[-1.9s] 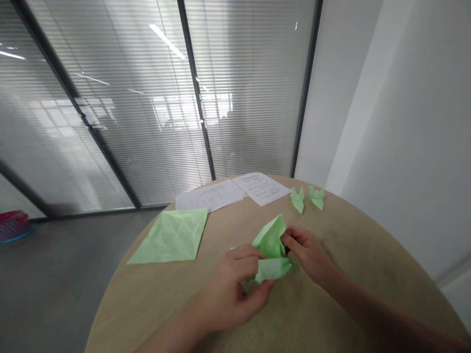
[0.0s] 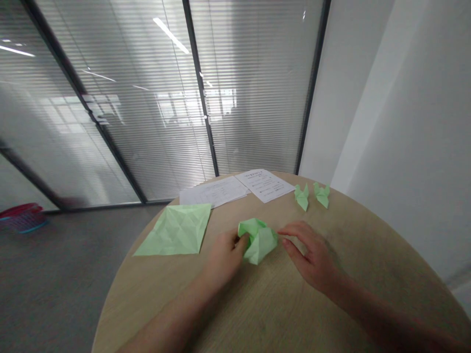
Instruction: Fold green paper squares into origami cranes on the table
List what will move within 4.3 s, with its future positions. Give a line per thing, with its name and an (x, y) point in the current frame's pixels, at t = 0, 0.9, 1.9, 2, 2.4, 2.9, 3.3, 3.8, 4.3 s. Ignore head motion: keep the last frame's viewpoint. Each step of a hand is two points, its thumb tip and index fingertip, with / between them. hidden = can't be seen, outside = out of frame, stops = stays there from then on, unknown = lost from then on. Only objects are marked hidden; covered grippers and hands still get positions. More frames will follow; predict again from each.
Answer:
green origami paper: (258, 240) (249, 241) (245, 236) (245, 235) (250, 255) (245, 252) (249, 265) (248, 261) (247, 252)
left hand: (250, 234)/(252, 249) (223, 231)/(228, 236) (215, 218)/(220, 225) (218, 218)/(222, 222) (227, 219)/(227, 224) (221, 214)/(218, 221) (231, 228)/(238, 221) (231, 226)/(234, 231) (226, 222)/(229, 227)
right hand: (284, 240)/(278, 237) (279, 253)/(277, 262) (291, 241)/(275, 240) (291, 241)/(275, 239) (287, 242)/(276, 243) (287, 244)/(274, 247) (285, 255)/(270, 255) (290, 264)/(274, 269) (291, 260)/(274, 266)

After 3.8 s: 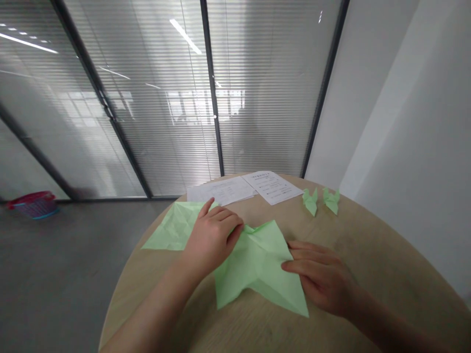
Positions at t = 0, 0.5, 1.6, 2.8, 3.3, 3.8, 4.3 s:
green origami paper: (257, 261) (256, 252) (281, 292) (271, 257) (278, 254) (271, 253) (273, 253)
left hand: (240, 224)/(243, 230) (236, 220)/(238, 225) (239, 236)/(259, 243) (248, 221)/(239, 225) (252, 224)/(255, 227) (250, 229)/(245, 230) (244, 242)/(248, 225)
right hand: (300, 268)/(283, 271) (301, 263)/(284, 268) (269, 250)/(252, 256) (299, 231)/(296, 213) (301, 225)/(306, 211) (288, 232)/(298, 217) (291, 234)/(294, 207)

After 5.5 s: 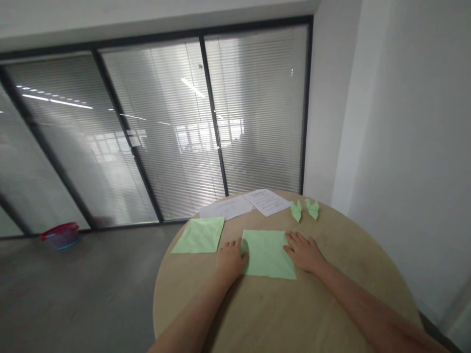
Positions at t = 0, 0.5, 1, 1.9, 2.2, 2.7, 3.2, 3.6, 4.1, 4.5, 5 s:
green origami paper: (266, 253) (267, 255) (258, 259) (257, 258) (258, 263) (263, 264) (265, 266) (254, 251) (201, 233) stops
left hand: (245, 252)/(241, 240) (249, 260)/(242, 244) (236, 260)/(232, 248) (241, 261)/(232, 259) (238, 260)/(236, 248) (237, 256)/(238, 251) (239, 256)/(240, 251) (229, 240)/(232, 238) (181, 231)/(180, 229) (182, 233)/(179, 232) unknown
right hand: (286, 247)/(285, 235) (288, 249)/(287, 237) (286, 256)/(282, 241) (282, 257)/(280, 243) (282, 255)/(279, 241) (286, 255)/(284, 243) (289, 250)/(290, 242) (292, 243)/(290, 236) (297, 245)/(293, 240) (297, 249)/(293, 245) (295, 253)/(291, 246)

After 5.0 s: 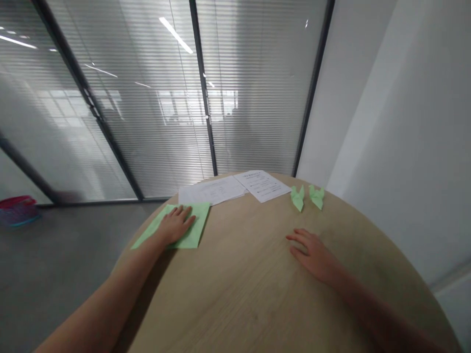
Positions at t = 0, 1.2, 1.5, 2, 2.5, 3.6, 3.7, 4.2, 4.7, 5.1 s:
green paper crane: (316, 197) (314, 196) (319, 196) (280, 228) (268, 276) (264, 281) (264, 280) (264, 270) (266, 244) (265, 231)
right hand: (292, 247)/(286, 238) (319, 192)/(321, 187) (328, 191)/(331, 184) (282, 213)/(281, 201) (270, 256)/(267, 237) (264, 264)/(262, 245) (264, 264)/(262, 245) (268, 259)/(264, 251) (276, 246)/(277, 246) (279, 238)/(285, 241)

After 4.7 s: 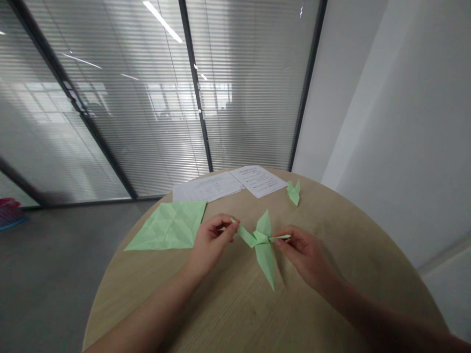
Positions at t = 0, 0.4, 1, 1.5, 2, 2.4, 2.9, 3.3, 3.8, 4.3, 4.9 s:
green paper crane: (263, 241) (262, 228) (260, 239) (256, 254) (255, 253) (254, 245) (263, 248) (264, 252) (257, 240) (253, 245) (260, 259)
left hand: (239, 225)/(238, 227) (230, 217)/(229, 220) (246, 236)/(249, 227) (253, 238)/(249, 250) (252, 234)/(248, 242) (248, 230)/(245, 239) (259, 251)/(264, 242) (258, 250)/(263, 252) (248, 237)/(252, 241) (247, 240)/(254, 245) (258, 252)/(262, 256)
right hand: (273, 242)/(273, 242) (276, 234)/(281, 237) (273, 244)/(277, 247) (267, 256)/(266, 246) (269, 251)/(269, 253) (271, 247)/(273, 249) (277, 252)/(277, 256) (277, 254)/(276, 260) (279, 245)/(283, 250) (274, 251)/(266, 243) (271, 257)/(266, 259)

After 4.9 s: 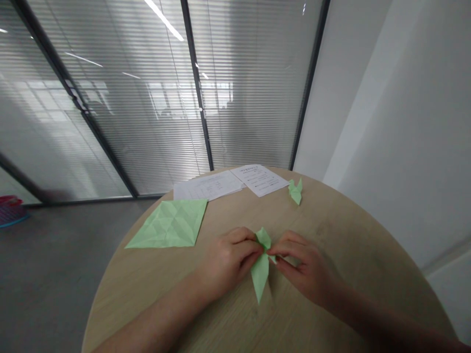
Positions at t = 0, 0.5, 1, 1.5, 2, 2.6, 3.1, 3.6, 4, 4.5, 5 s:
green paper crane: (262, 257) (254, 237) (249, 236) (256, 242) (252, 241) (261, 234) (255, 238) (250, 231) (250, 229) (254, 236) (253, 242)
left hand: (259, 250)/(263, 254) (246, 232)/(250, 237) (243, 229)/(246, 234) (250, 236)/(252, 241) (250, 230)/(247, 234) (260, 237)/(243, 237) (255, 235)/(244, 235) (253, 236)/(250, 222) (250, 229)/(255, 223) (252, 235)/(255, 233) (248, 237)/(245, 244)
right hand: (273, 255)/(268, 257) (281, 242)/(282, 248) (278, 250)/(259, 242) (265, 252)/(269, 243) (264, 253)/(265, 249) (262, 255)/(259, 248) (258, 233)/(264, 234) unknown

